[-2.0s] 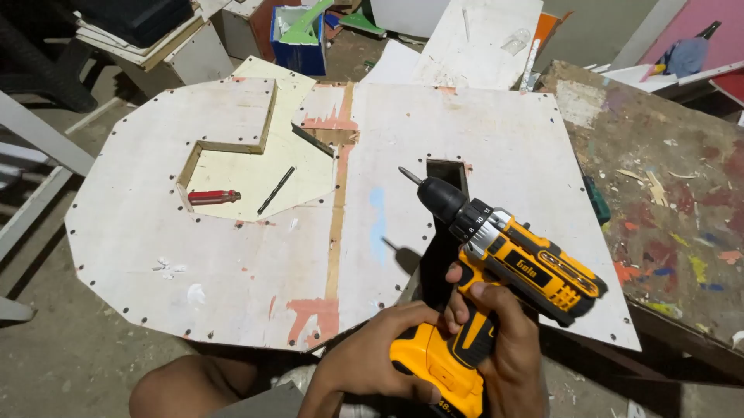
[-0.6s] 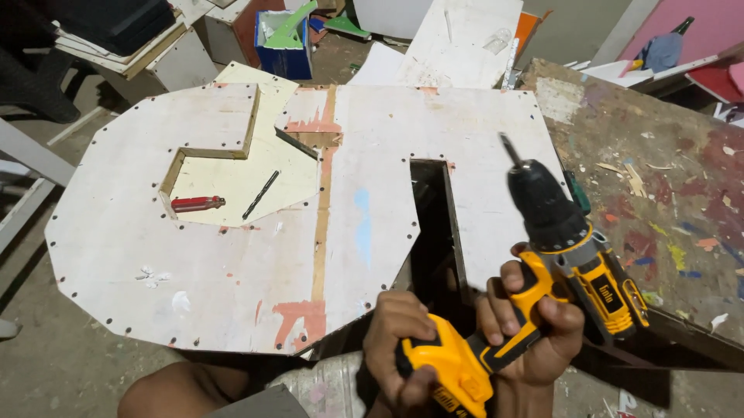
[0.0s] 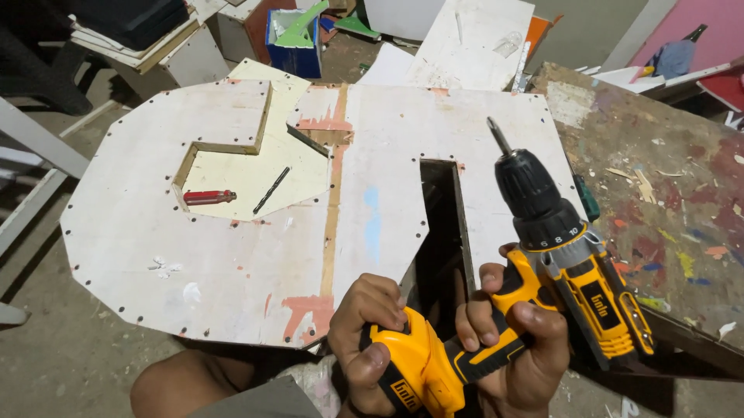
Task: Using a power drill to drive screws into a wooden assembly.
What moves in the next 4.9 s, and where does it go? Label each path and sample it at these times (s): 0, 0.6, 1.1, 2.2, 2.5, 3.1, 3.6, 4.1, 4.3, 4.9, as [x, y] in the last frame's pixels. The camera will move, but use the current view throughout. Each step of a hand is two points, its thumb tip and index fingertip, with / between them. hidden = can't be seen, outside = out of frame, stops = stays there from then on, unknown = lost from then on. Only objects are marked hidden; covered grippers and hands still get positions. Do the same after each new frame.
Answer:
yellow and black cordless drill: [567, 276] [611, 315] [627, 325] [598, 286] [501, 135] [474, 134] [449, 109] [447, 96] [449, 96] [471, 96]
yellow and black drill battery pack: [413, 369] [369, 366] [423, 388] [440, 344] [502, 243] [511, 231] [533, 181] [527, 167] [537, 163] [550, 169]
left hand: [384, 344]/[400, 333] [317, 333]/[352, 322] [399, 380]/[420, 357] [427, 309]/[460, 313] [414, 278]/[390, 235] [385, 302]/[398, 238] [387, 300]/[399, 238] [388, 302]/[393, 236] [383, 302]/[395, 236] [380, 303]/[397, 237]
right hand: [521, 308]/[506, 254] [557, 352]/[538, 284] [573, 357]/[553, 286] [552, 303]/[529, 277] [477, 160]/[470, 150] [455, 159]/[453, 156] [447, 137]/[445, 135] [446, 128]/[447, 137] [449, 123]/[448, 131] [472, 127]/[464, 135]

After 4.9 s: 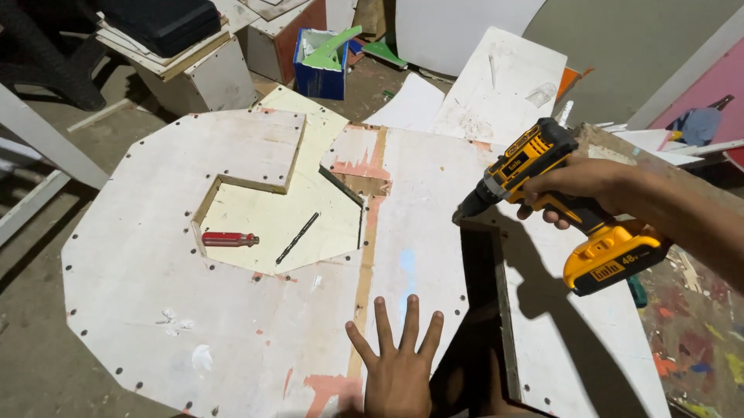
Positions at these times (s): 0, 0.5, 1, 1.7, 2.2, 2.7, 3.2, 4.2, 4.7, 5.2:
yellow and black cordless drill: [529, 165] [536, 171] [468, 168] [492, 170] [495, 160] [506, 162] [496, 161] [507, 154] stops
yellow and black drill battery pack: [615, 259] [604, 277] [585, 241] [600, 259] [614, 202] [618, 233] [620, 215] [625, 227] stops
left hand: [406, 377]/[438, 314] [410, 378]/[439, 312] [416, 375]/[440, 311] [397, 332]/[442, 301] [387, 345]/[444, 301] [445, 332]/[443, 301] [414, 329]/[444, 301] [392, 349]/[445, 305] [392, 348]/[443, 304] [406, 355]/[443, 306]
right hand: [528, 199]/[514, 203] [524, 205]/[513, 210] [477, 203]/[474, 208] [494, 213]/[490, 213] [512, 191]/[496, 195] [512, 195]/[500, 201] [512, 193]/[510, 199] [504, 189]/[499, 185] [522, 192]/[508, 183] [514, 199]/[499, 191]

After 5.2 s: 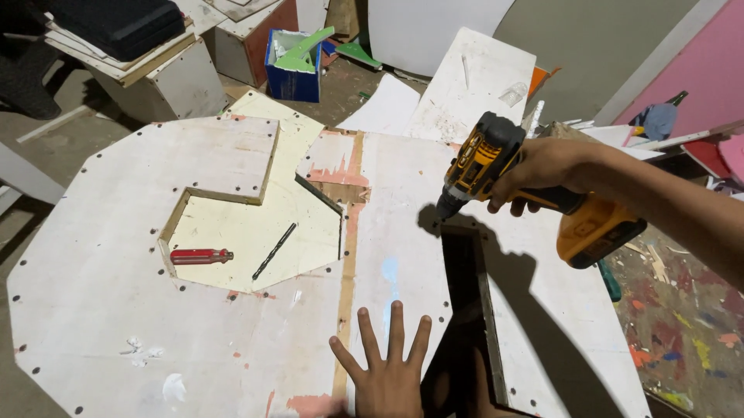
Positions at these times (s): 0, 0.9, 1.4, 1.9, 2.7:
yellow and black cordless drill: [485, 160] [473, 166] [451, 178] [461, 174] [472, 170]
yellow and black drill battery pack: [599, 232] [587, 238] [579, 231] [583, 212] [588, 204]
left hand: [391, 367]/[426, 315] [393, 367]/[427, 316] [408, 372]/[433, 327] [388, 356]/[434, 322] [440, 352]/[435, 324]
right hand: [493, 205]/[478, 196] [488, 206]/[478, 206] [477, 209]/[470, 211] [485, 207]/[481, 207] [494, 206]/[488, 202]

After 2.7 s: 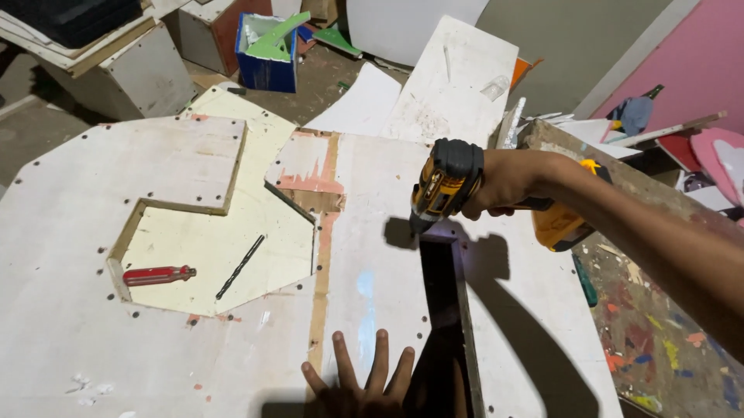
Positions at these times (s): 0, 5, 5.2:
left hand: [416, 373]/[410, 345] [418, 278]/[419, 275] [424, 301]/[427, 293]

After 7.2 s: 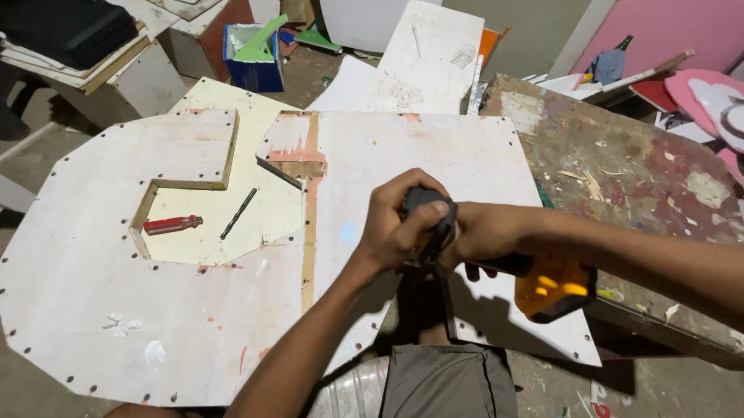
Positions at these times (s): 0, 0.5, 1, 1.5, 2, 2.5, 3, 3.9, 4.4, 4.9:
yellow and black cordless drill: [430, 223] [434, 228] [432, 228] [432, 228] [428, 229] [444, 217] [431, 275] [428, 273] [421, 278] [424, 285]
yellow and black drill battery pack: [556, 288] [555, 249] [549, 249] [552, 268] [551, 299] [565, 285] [549, 322] [535, 285] [529, 266] [504, 204]
left hand: [448, 204]/[449, 197] [452, 214]/[441, 205] [450, 214]/[438, 208] [451, 212]/[443, 208] [446, 211]/[449, 209] [466, 195]/[464, 192] [444, 257]/[432, 259] [438, 267]/[427, 262] [429, 274]/[417, 268] [436, 284]/[412, 274]
right hand: [436, 268]/[432, 257] [451, 259]/[452, 254] [452, 260]/[456, 258] [445, 259]/[444, 257] [437, 269]/[428, 259] [450, 260]/[451, 253] [434, 319]/[446, 316] [441, 300]/[450, 297] [439, 301]/[446, 294] [453, 298]/[445, 293]

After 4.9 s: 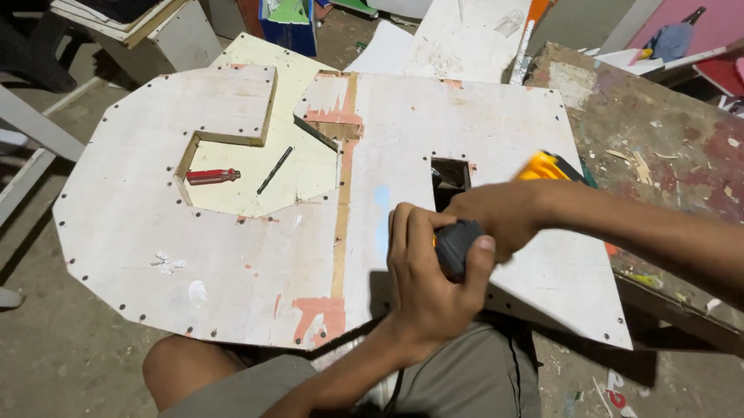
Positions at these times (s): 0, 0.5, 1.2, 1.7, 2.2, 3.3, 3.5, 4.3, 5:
yellow and black cordless drill: [460, 246] [447, 247] [452, 250] [450, 262] [452, 256] [456, 251] [448, 258] [433, 250] [442, 244]
yellow and black drill battery pack: [549, 173] [469, 140] [539, 173] [547, 185] [566, 213] [569, 208] [552, 187] stops
left hand: [480, 239]/[453, 231] [488, 256]/[422, 232] [476, 247]/[444, 226] [472, 264]/[444, 240] [472, 262]/[450, 235] [484, 254]/[460, 232] [478, 262]/[448, 239] [408, 280]/[408, 235] [495, 263]/[450, 209]
right hand: [485, 265]/[478, 259] [458, 230]/[448, 233] [481, 259]/[468, 253] [472, 270]/[468, 266] [481, 269]/[485, 273] [476, 280]/[476, 268] [479, 274]/[477, 260] [467, 266]/[463, 251] [477, 269]/[455, 251]

